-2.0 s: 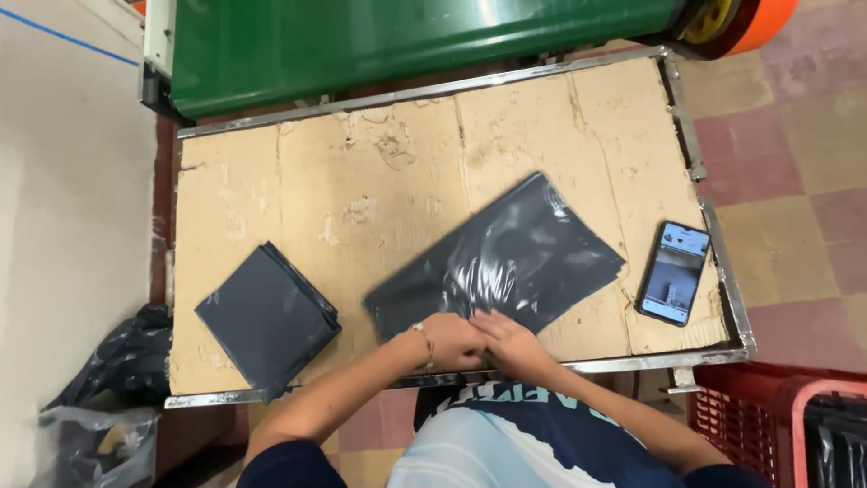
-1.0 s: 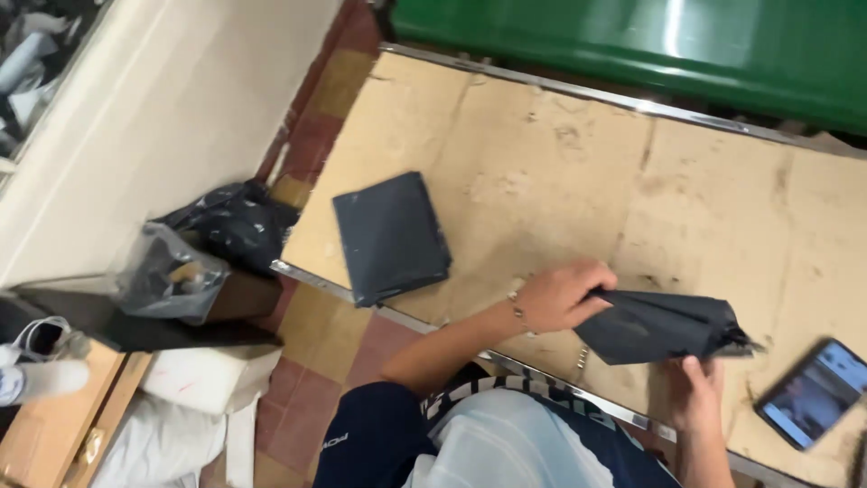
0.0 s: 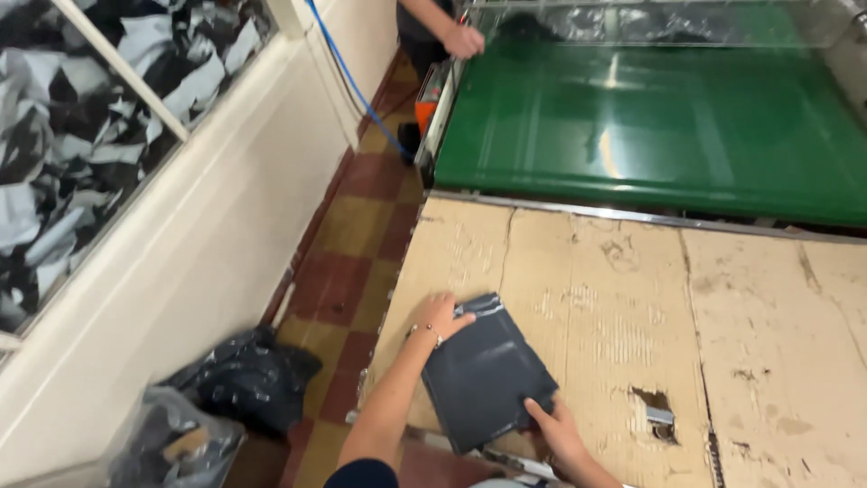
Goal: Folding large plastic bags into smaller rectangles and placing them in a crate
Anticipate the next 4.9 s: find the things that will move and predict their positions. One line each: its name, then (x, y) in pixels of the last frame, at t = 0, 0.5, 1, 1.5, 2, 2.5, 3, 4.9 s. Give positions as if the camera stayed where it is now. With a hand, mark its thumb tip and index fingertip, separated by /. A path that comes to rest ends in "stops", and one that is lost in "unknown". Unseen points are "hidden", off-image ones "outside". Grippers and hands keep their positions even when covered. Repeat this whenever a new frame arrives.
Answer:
black plastic bag: (488, 373) (523, 396) outside outside outside outside outside hidden
left hand: (474, 316)/(455, 307) (558, 366)/(556, 347) outside outside outside (614, 463)/(615, 466) (522, 306)/(522, 309) unknown
right hand: (527, 400)/(529, 394) (567, 388)/(561, 368) outside outside outside outside (740, 398)/(734, 392) (606, 426)/(612, 426)

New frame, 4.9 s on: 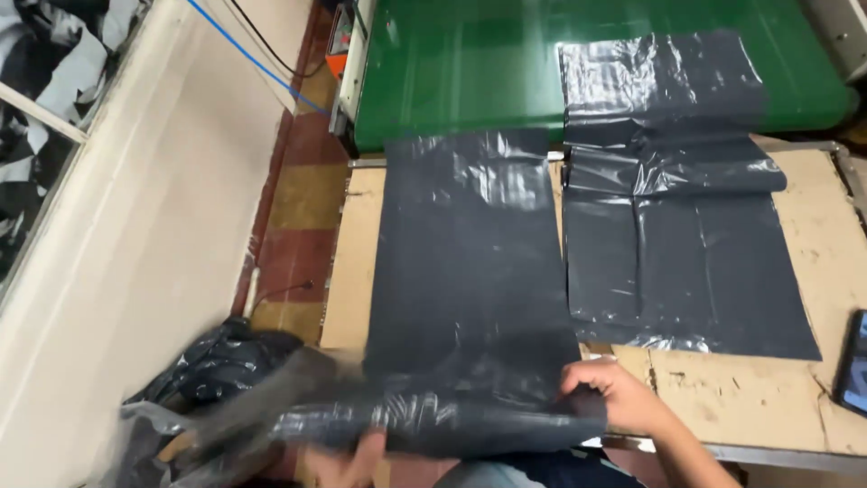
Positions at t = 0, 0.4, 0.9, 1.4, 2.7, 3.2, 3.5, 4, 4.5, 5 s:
black plastic bag: (463, 298) (472, 259) (464, 256) (473, 263) (468, 317) (462, 310) (473, 347) (490, 338) (415, 329) (415, 329)
right hand: (558, 396)/(564, 396) (549, 249)/(552, 250) (560, 315)/(568, 313) (542, 246)/(562, 239) (577, 354)/(559, 345) (532, 348)/(529, 330) (462, 423)/(446, 402) (634, 382)/(631, 380) (843, 343)/outside (721, 304)/(792, 281)

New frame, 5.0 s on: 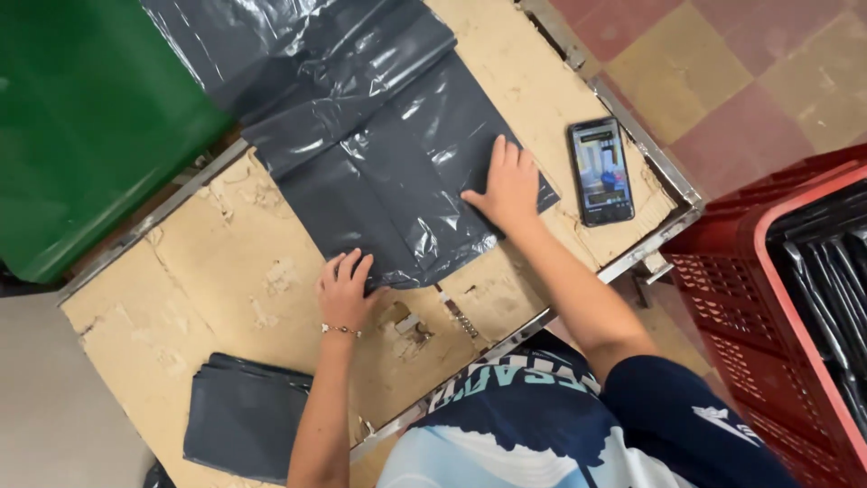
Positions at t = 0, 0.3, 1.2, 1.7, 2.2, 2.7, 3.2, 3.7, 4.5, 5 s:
black plastic bag: (363, 125) (358, 118) (393, 264) (419, 338) (388, 213) (382, 195) (370, 180) (367, 178) (408, 255) (401, 262)
left hand: (389, 285)/(369, 257) (365, 259)/(362, 255) (352, 445)/(375, 428) outside (299, 242)/(292, 255) (265, 205)/(251, 206) (406, 222)/(382, 196) (402, 216)/(387, 200) (300, 256)/(304, 255) (369, 338)/(340, 315)
right hand: (464, 197)/(501, 138) (435, 257)/(446, 241) (514, 309)/(513, 301) (637, 419)/(642, 403) (449, 158)/(462, 137) (437, 107)/(446, 100) (422, 108)/(439, 70) (417, 106)/(424, 93) (491, 246)/(499, 241) (527, 255)/(511, 243)

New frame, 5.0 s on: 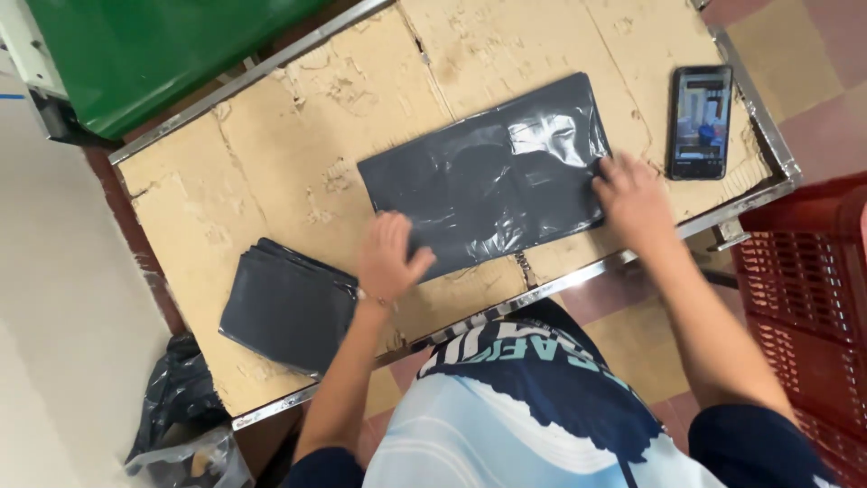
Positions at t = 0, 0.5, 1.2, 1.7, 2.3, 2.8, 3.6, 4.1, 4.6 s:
black plastic bag: (289, 308) (289, 308) (289, 308) (289, 308) (308, 294) (290, 373) hidden hidden hidden
black plastic bag: (485, 176) (526, 208) (545, 181) (576, 196) (445, 285) (210, 361) (291, 305) (344, 328) outside
left hand: (432, 251)/(409, 221) (518, 232)/(515, 235) (477, 170)/(458, 176) (530, 192)/(522, 181) (241, 279)/(236, 279) (209, 310)/(221, 281) (266, 289)/(229, 270) (328, 324)/(331, 305) (511, 297)/(506, 265)
right hand: (609, 199)/(595, 184) (519, 301)/(502, 274) (581, 217)/(567, 227) (618, 207)/(638, 193) (575, 220)/(579, 216) (338, 291)/(345, 272) (309, 394)/(287, 371) (380, 325)/(378, 275) outside

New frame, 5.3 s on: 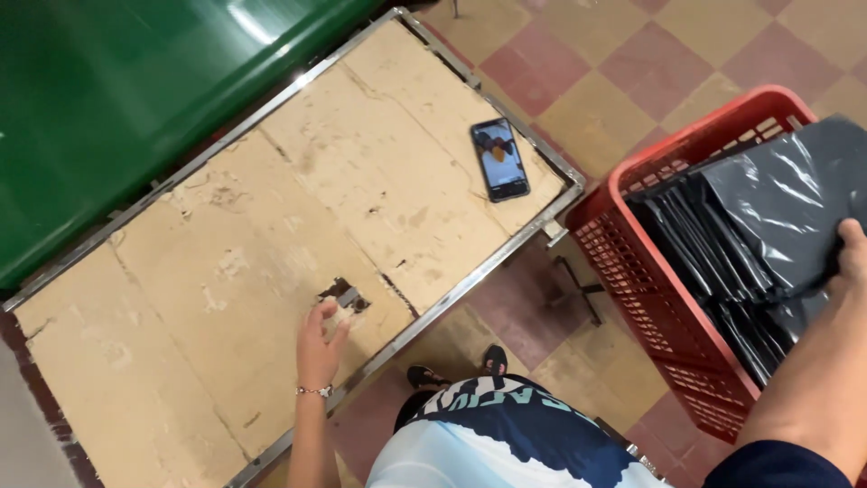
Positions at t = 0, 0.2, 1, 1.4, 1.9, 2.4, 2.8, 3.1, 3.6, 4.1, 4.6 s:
black plastic bag: hidden hidden hidden outside outside outside outside outside outside outside (99, 313)
black plastic bag: hidden hidden hidden outside outside (134, 33) (328, 137) stops
left hand: (346, 321)/(336, 306) (312, 336)/(300, 322) (252, 308)/(242, 300) (192, 243)/(189, 242) (106, 208)/(131, 206) (124, 262)/(151, 275) (253, 422)/(260, 427) (278, 356)/(249, 343) (228, 445)/(209, 433) outside (29, 363)/(85, 353)

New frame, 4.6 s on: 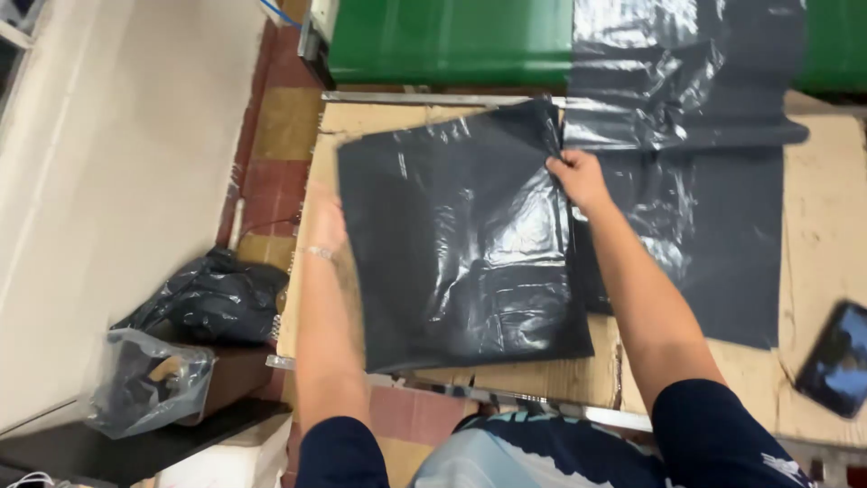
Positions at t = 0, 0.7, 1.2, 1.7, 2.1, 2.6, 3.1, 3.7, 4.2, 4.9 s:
black plastic bag: (461, 237) (473, 215) (471, 232) (466, 304) (468, 308) (507, 328) (448, 292) (425, 290) stops
black plastic bag: (684, 163) (684, 163) (684, 163) (684, 163) (684, 163) (684, 163) (656, 194) (649, 173) (697, 251) (666, 261)
left hand: (325, 176)/(348, 191) (419, 212)/(406, 186) (409, 209)/(450, 212) (375, 262)/(364, 248) (412, 367)/(406, 358) (443, 266)/(455, 285) (408, 265)/(392, 258) (597, 340)/(605, 282) (560, 358)/(574, 349) (535, 146)/(569, 159)
right hand: (550, 164)/(555, 171) (521, 150)/(551, 150) (525, 180)/(538, 166) (566, 335)/(556, 331) (503, 357)/(490, 334) (524, 369)/(518, 372) (694, 328)/(708, 327) (717, 293)/(738, 298) outside outside

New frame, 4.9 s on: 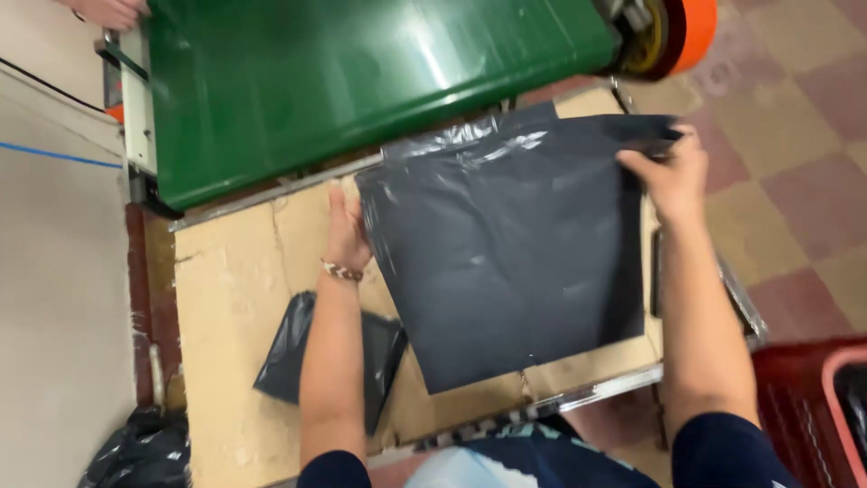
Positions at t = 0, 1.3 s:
black plastic bag: (512, 244) (510, 279)
left hand: (348, 198)/(385, 196) (451, 248)/(446, 238)
right hand: (623, 155)/(658, 141) (584, 225)/(579, 214)

